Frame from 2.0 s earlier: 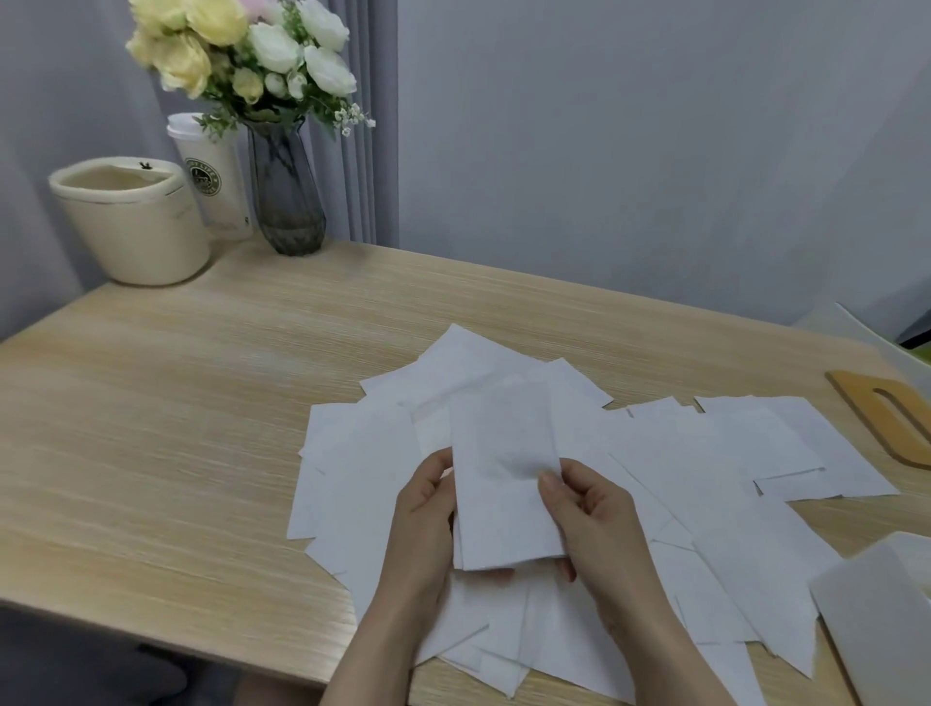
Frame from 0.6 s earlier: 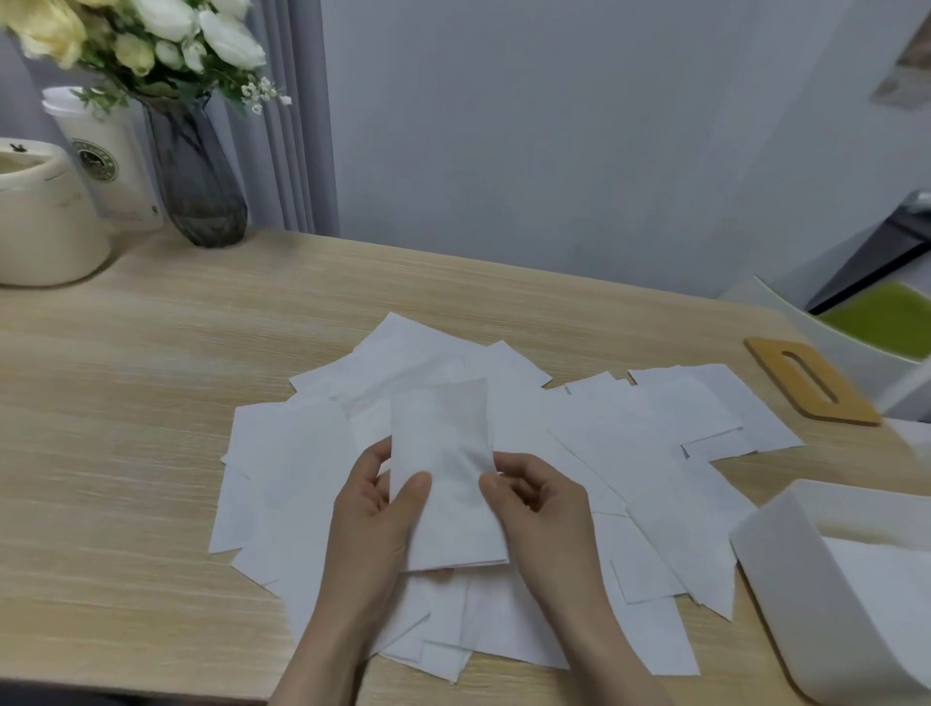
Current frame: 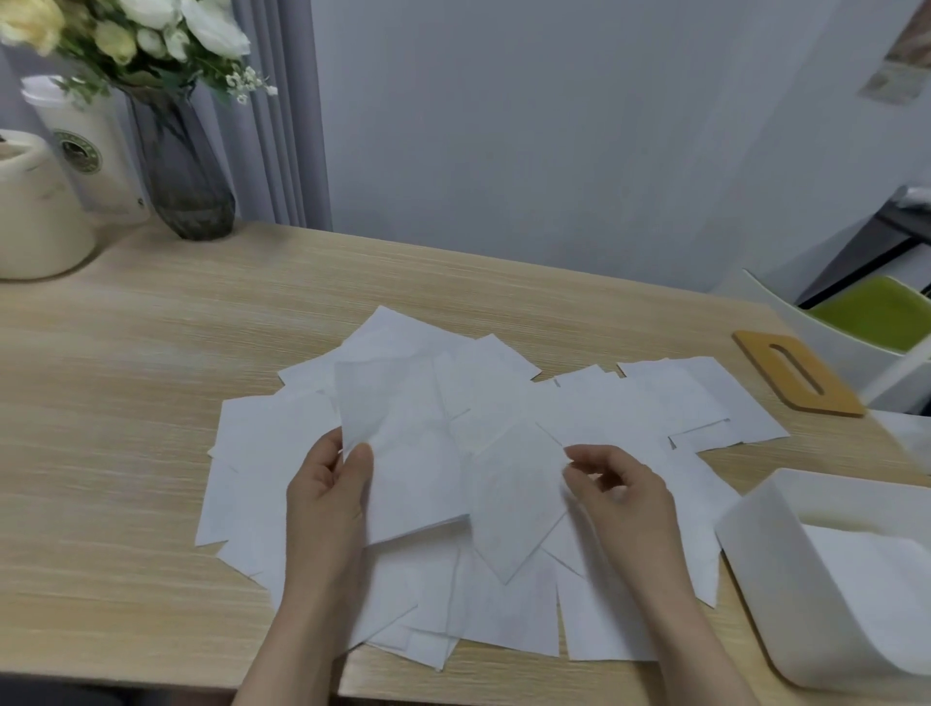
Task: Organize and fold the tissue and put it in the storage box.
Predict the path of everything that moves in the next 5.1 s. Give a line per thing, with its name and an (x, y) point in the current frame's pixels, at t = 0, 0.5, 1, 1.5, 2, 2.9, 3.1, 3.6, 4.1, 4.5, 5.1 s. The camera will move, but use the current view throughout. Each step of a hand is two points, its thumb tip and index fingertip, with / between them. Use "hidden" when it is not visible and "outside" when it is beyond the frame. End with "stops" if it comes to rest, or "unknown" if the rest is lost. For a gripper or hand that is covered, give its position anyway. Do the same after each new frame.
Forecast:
stack of white tissues: (403, 448) (369, 457) (376, 457) (402, 456) (406, 460) (406, 460) (403, 461) (407, 457) (406, 455) (404, 459) (424, 459)
white tissue: (516, 495) (516, 495) (516, 495) (516, 495) (504, 470) (536, 506) (539, 481) (411, 448) (394, 457) (392, 461) hidden
left hand: (367, 449)/(386, 427) (332, 458)/(346, 437) (339, 459)/(354, 435) (367, 458)/(381, 434) (368, 458)/(383, 436) (368, 458)/(381, 436) (365, 457)/(380, 435) (360, 457)/(379, 430) (356, 452)/(374, 428) (351, 437)/(374, 423) (381, 445)/(398, 422)
right hand: (569, 472)/(564, 451) (506, 485)/(506, 456) (536, 568)/(522, 490) (550, 551)/(539, 465) (544, 493)/(528, 486) (571, 503)/(567, 498) (585, 479)/(577, 481) (470, 459)/(451, 463) (456, 463)/(436, 465) (457, 466)/(436, 464) (457, 447)/(484, 387)

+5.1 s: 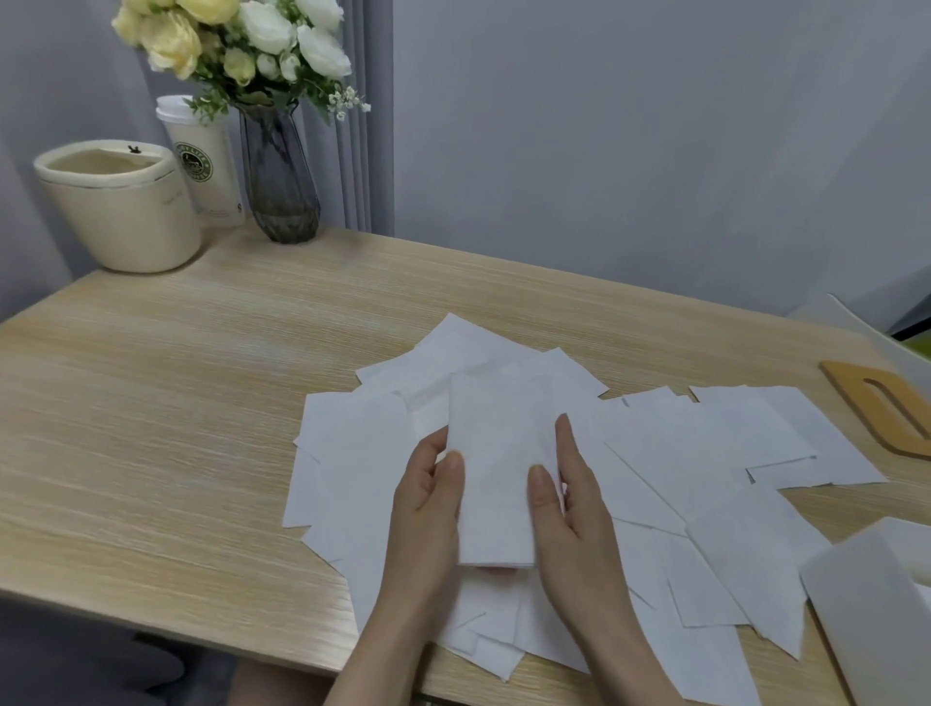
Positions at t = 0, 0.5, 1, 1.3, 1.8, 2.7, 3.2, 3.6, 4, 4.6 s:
stack of white tissues: (500, 469) (526, 460) (523, 418) (583, 454) (899, 537) outside outside outside outside hidden
left hand: (457, 451)/(475, 430) (522, 454)/(514, 417) (523, 436)/(511, 415) (530, 428)/(498, 381) (857, 558)/(893, 519) outside outside outside outside (618, 526)/(633, 493)
right hand: (533, 460)/(562, 402) (566, 466)/(582, 405) (566, 501)/(588, 455) (679, 483)/(668, 444) outside outside outside outside outside (921, 556)/(890, 509)

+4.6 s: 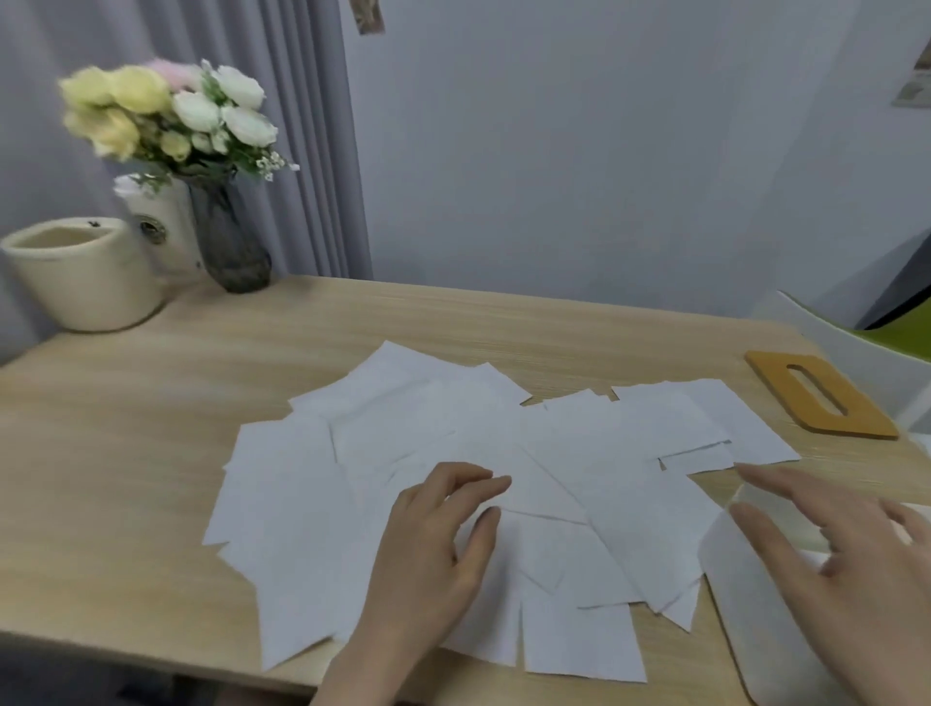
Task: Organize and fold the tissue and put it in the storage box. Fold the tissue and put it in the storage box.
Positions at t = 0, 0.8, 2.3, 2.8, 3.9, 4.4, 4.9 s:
white tissue: (308, 576) (308, 576) (308, 506) (287, 511) (241, 482) (244, 481) (270, 485)
white tissue: hidden hidden hidden hidden (331, 456) (325, 474) (395, 470)
left hand: (491, 511)/(512, 482) (279, 531)/(291, 499) (269, 485)/(287, 497) (278, 480)/(278, 508) (214, 476)/(228, 457) (216, 472)/(232, 457) (240, 470)/(262, 457)
right hand: (735, 508)/(722, 471) (350, 512)/(364, 465) (363, 486)/(351, 494) (339, 492)/(340, 500) (318, 450)/(335, 421) (333, 465)/(336, 474) (422, 455)/(418, 466)

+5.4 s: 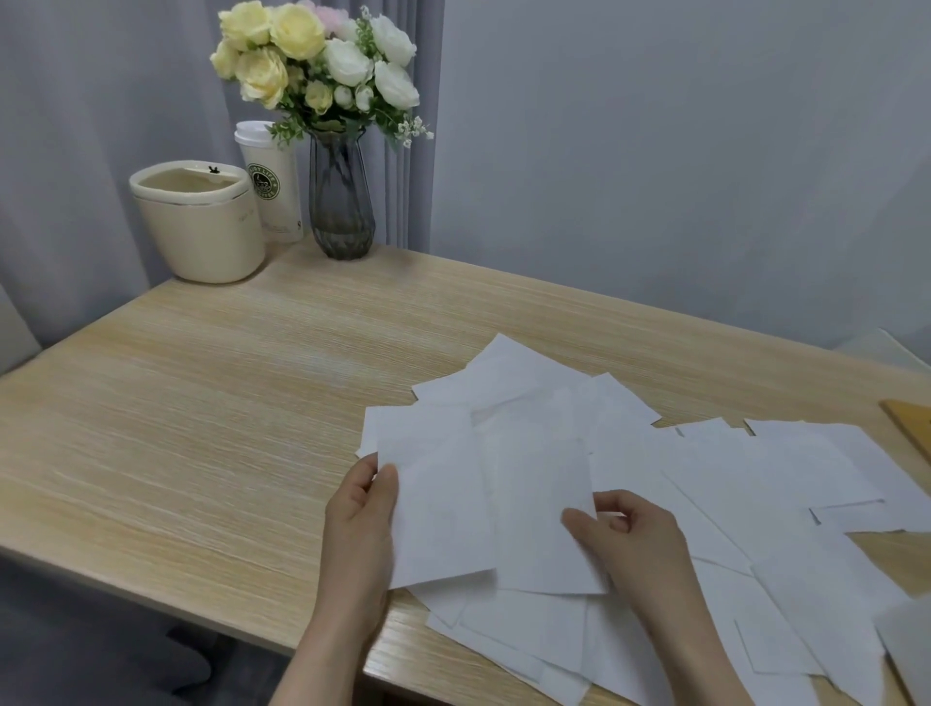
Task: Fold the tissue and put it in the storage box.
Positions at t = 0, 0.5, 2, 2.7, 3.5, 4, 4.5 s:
white tissue: (438, 495) (442, 496) (431, 497) (423, 482) stops
white tissue: (547, 515) (561, 474) (435, 494) hidden hidden hidden hidden
white tissue: hidden hidden (512, 431) (512, 431) (503, 419) (566, 506) (562, 516)
left hand: (391, 466)/(416, 453) (390, 460)/(418, 460) (387, 462)/(410, 451) (389, 471)/(394, 447) stops
right hand: (563, 514)/(570, 515) (595, 476)/(589, 493) (478, 480)/(482, 470) (498, 416)/(491, 386) (531, 387)/(535, 390) (586, 488)/(589, 476) (591, 506)/(594, 519)

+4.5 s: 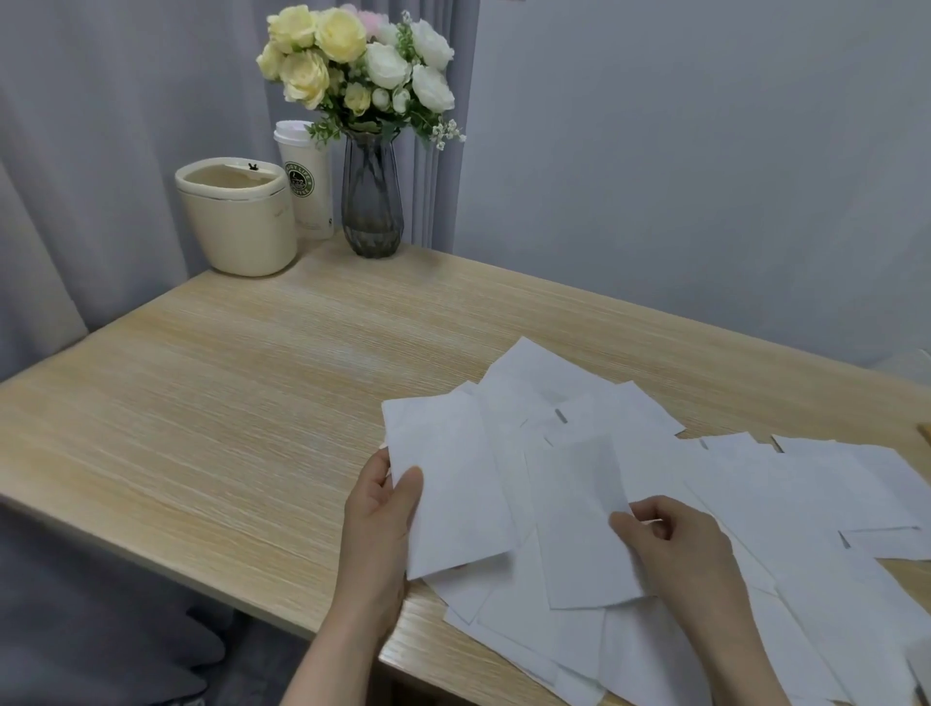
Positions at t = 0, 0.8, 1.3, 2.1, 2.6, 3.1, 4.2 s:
white tissue: (448, 485) (456, 492) (456, 490) (476, 505) (552, 478) (665, 521) outside
white tissue: (585, 521) (451, 491) (447, 489) hidden hidden hidden hidden
left hand: (417, 470)/(426, 444) (407, 456)/(439, 458) (403, 452)/(436, 452) (471, 476)/(465, 448) (549, 459)/(532, 431) (648, 494)/(620, 449) outside
right hand: (612, 514)/(615, 527) (496, 485)/(484, 499) (497, 481)/(488, 494) (524, 499)/(521, 458) (620, 539)/(641, 494) (753, 580)/(743, 544) outside

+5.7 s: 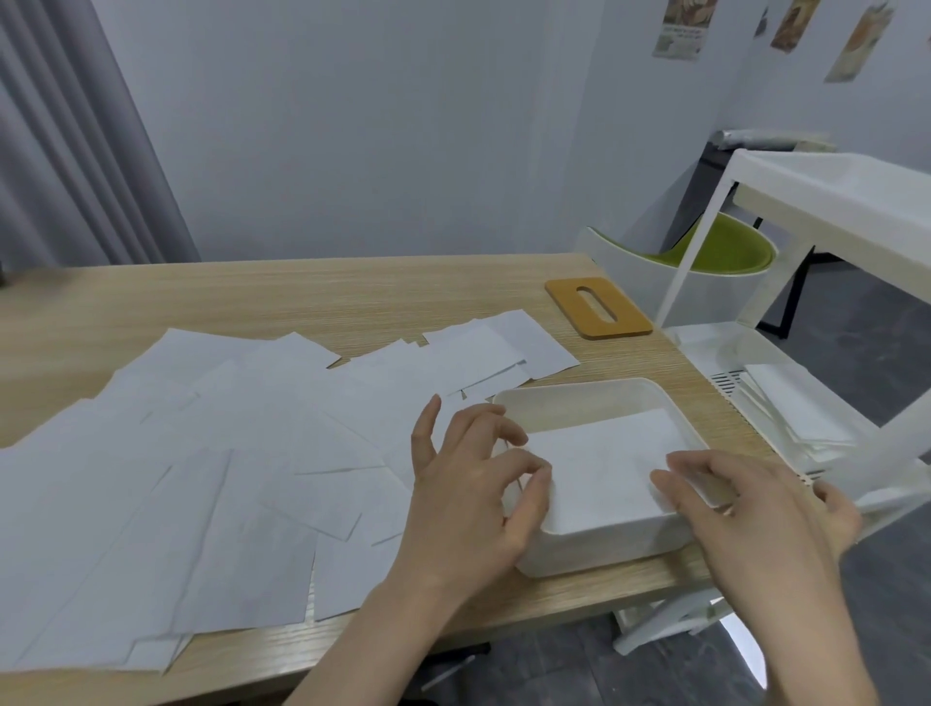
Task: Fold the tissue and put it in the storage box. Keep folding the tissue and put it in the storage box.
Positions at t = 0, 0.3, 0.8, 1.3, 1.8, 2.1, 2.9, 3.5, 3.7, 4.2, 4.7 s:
white tissue: (599, 469) (597, 473) (598, 468) (597, 479) (580, 471) (580, 471) hidden hidden hidden hidden hidden
white tissue: (124, 560) (124, 560) (124, 560) (124, 560) (124, 560) (124, 560) (124, 560) (124, 560) (124, 519) (160, 511) (133, 517)
left hand: (539, 467)/(547, 481) (539, 466)/(551, 461) (536, 468)/(551, 467) (537, 467)/(552, 470) (504, 456)/(520, 446) (383, 462)/(414, 442) (19, 518)/(64, 483) (27, 520)/(65, 483) (19, 519)/(60, 478) (44, 490)/(31, 460) (40, 506)/(49, 496)
right hand: (654, 468)/(658, 465) (646, 467)/(646, 465) (636, 442)/(629, 451) (641, 438)/(642, 451) (623, 439)/(621, 442) (468, 436)/(474, 423) (161, 508)/(195, 458) (13, 534)/(110, 478) (82, 495)/(112, 528) (132, 472)/(130, 480) (210, 468)/(218, 446)

